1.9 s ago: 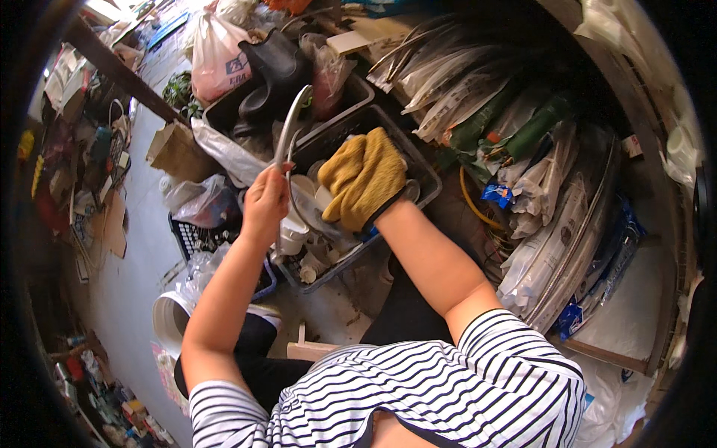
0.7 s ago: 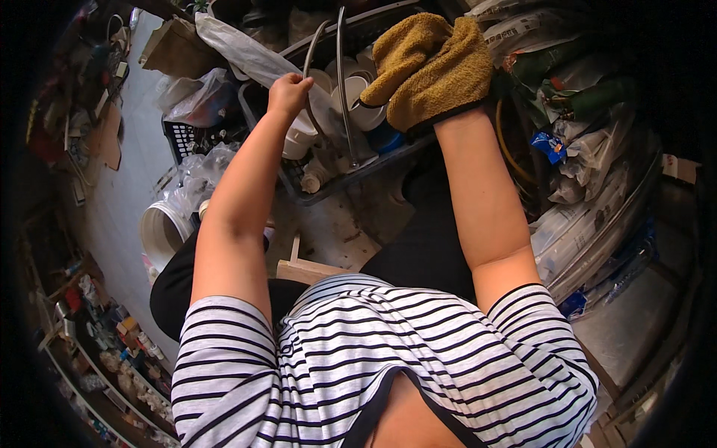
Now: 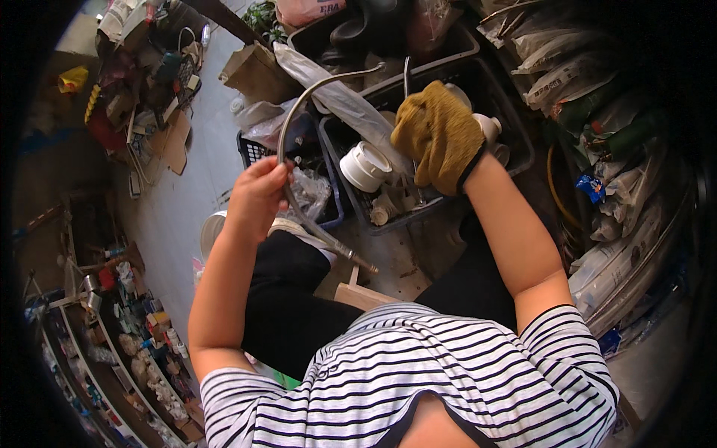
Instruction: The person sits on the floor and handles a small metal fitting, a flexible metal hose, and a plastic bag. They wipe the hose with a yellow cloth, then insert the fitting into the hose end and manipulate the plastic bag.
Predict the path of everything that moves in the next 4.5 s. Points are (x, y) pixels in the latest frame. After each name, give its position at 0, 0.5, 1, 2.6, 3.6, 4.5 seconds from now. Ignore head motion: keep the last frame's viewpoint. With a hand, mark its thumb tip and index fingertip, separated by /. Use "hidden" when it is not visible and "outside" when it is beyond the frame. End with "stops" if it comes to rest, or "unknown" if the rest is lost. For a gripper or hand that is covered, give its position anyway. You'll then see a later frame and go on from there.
braided metal hose: (282, 140) (301, 123) (392, 110) (402, 139) (363, 158) (376, 154)
yellow cloth: (437, 134) (384, 159) (397, 146) (507, 90) (379, 171) (407, 146)
left hand: (281, 166)/(289, 165) (282, 217)/(286, 206) (326, 234)/(320, 220) (304, 219)/(313, 224) (356, 173)/(369, 186) (364, 168)/(375, 179)
right hand: (426, 146)/(421, 141) (370, 174)/(356, 158) (355, 161)/(357, 155) (481, 60)/(464, 49) (357, 165)/(352, 140) (375, 146)/(366, 132)

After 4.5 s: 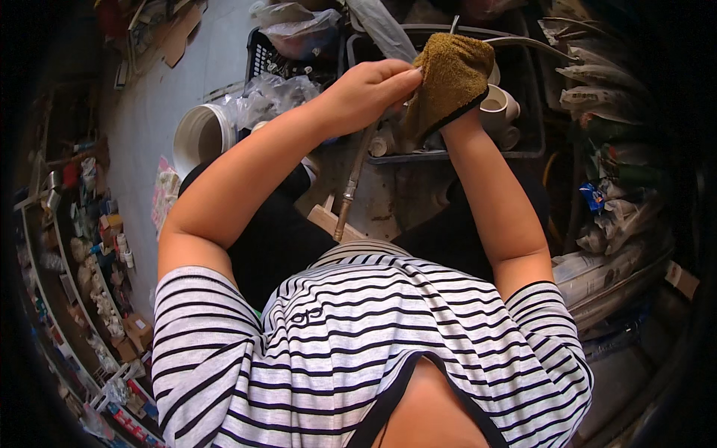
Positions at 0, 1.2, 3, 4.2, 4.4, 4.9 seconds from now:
braided metal hose: (420, 73) (460, 49) (450, 31) (451, 103) (436, 116) (480, 87)
yellow cloth: (448, 81) (408, 108) (430, 77) (489, 130) (430, 135) (450, 112)
left hand: (413, 77)/(414, 95) (369, 148)/(363, 145) (355, 124)/(347, 155) (377, 151)/(368, 147) (360, 158)/(346, 163) (318, 153)/(313, 177)
right hand: (418, 67)/(411, 54) (375, 104)/(371, 74) (436, 66)/(408, 39) (450, 105)/(460, 86) (416, 135)/(427, 132) (419, 99)/(427, 72)

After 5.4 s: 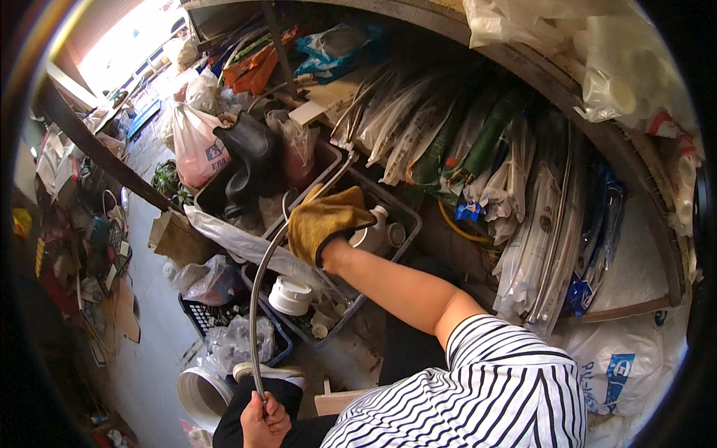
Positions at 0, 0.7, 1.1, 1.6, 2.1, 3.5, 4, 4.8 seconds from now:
braided metal hose: (269, 252) (274, 286) (288, 291) (297, 267) (298, 270) (273, 284) (280, 307) (287, 279)
yellow cloth: (325, 221) (309, 290) (307, 293) (315, 285) (317, 290) (301, 299) (302, 297) (311, 233)
left hand: (254, 392)/(267, 407) (268, 354)/(291, 363) (293, 363)/(308, 356) (314, 364)/(308, 362) (322, 372)/(319, 372) (294, 369)/(316, 375) (297, 366)/(316, 371) (266, 407)/(276, 413)
right hand: (315, 248)/(315, 237) (288, 318)/(275, 310) (295, 281)/(280, 284) (304, 328)/(291, 325) (302, 335)/(290, 330) (288, 319)/(280, 314) (291, 319)/(285, 307) (299, 237)/(303, 235)

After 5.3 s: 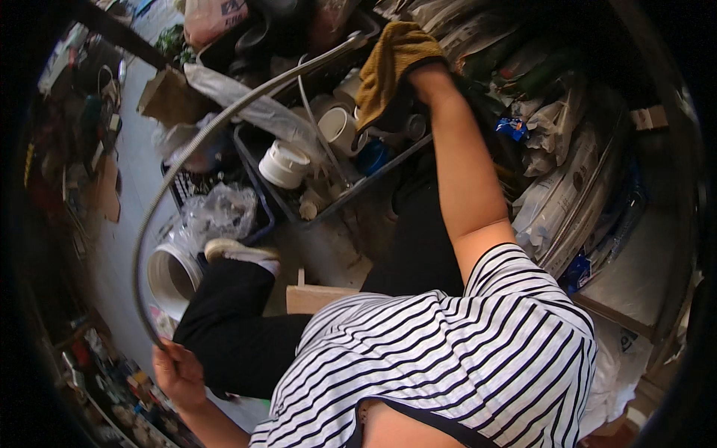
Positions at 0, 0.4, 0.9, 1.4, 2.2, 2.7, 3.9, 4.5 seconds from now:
braided metal hose: (196, 143) (174, 251) (269, 290) (270, 238) (272, 226) (278, 212) (298, 242) (294, 241)
yellow cloth: (392, 65) (371, 129) (361, 148) stops
small clear zip bag: hidden hidden hidden (191, 236) (194, 222) (203, 220) (249, 228) (254, 224)
left hand: (152, 347)/(173, 355) (146, 333)/(161, 329) (243, 320)/(236, 307) (187, 253)/(186, 260) (188, 234)/(182, 232) (179, 246)/(180, 238) (233, 256)/(231, 253) (256, 244)/(259, 237)
right hand: (382, 50)/(377, 37) (367, 140)/(364, 132) (268, 323)/(248, 317) (245, 231)/(239, 226) (239, 212)/(234, 209) (234, 197)/(237, 183) (261, 207)/(257, 208) (263, 201)/(259, 198)

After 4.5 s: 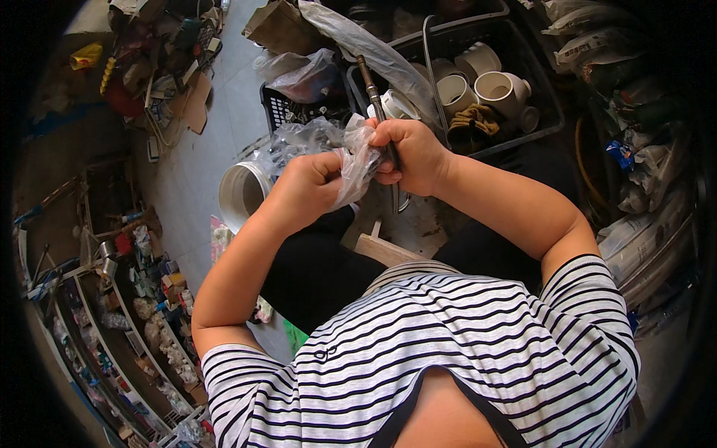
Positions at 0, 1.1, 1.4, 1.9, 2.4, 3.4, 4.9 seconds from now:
braided metal hose: (394, 188) (389, 183) (389, 176) (388, 177) (384, 166) (382, 176) (389, 164)
small clear zip bag: (357, 159) (341, 159) (339, 162) (337, 159) (341, 155) (350, 151) (323, 140)
left hand: (353, 180)/(357, 174) (320, 161)/(324, 158) (290, 155)/(298, 149) (252, 145)/(264, 168) (319, 174)/(318, 162) (324, 165)/(325, 160) (300, 156)/(297, 165)
right hand: (374, 139)/(371, 135) (377, 136)/(365, 133) (387, 129)/(376, 125) (388, 131)/(375, 129) (381, 128)/(370, 120) (379, 127)/(372, 120) (374, 123)/(366, 121)

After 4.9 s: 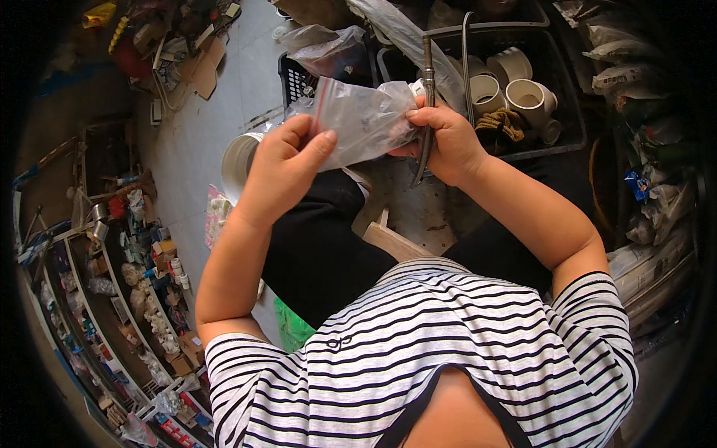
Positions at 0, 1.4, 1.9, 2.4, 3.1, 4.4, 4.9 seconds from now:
braided metal hose: (423, 157) (419, 150) (473, 153) (459, 125) (447, 130) (442, 119) (440, 121)
small clear zip bag: (361, 121) (327, 116) hidden hidden hidden hidden hidden
small black rubber ring: hidden hidden hidden hidden (401, 94) (405, 95) (414, 87)
left hand: (335, 134)/(327, 144) (287, 83)/(295, 68) (352, 75)/(366, 68) (380, 82)/(391, 76) (394, 95)/(397, 93) (393, 104)/(390, 97) (404, 94)/(403, 85)
right hand: (415, 111)/(405, 107) (394, 101)/(377, 97) (431, 108)/(418, 102) (432, 123)/(428, 116) (425, 111)/(411, 85) (424, 108)/(416, 91) (424, 98)/(419, 85)

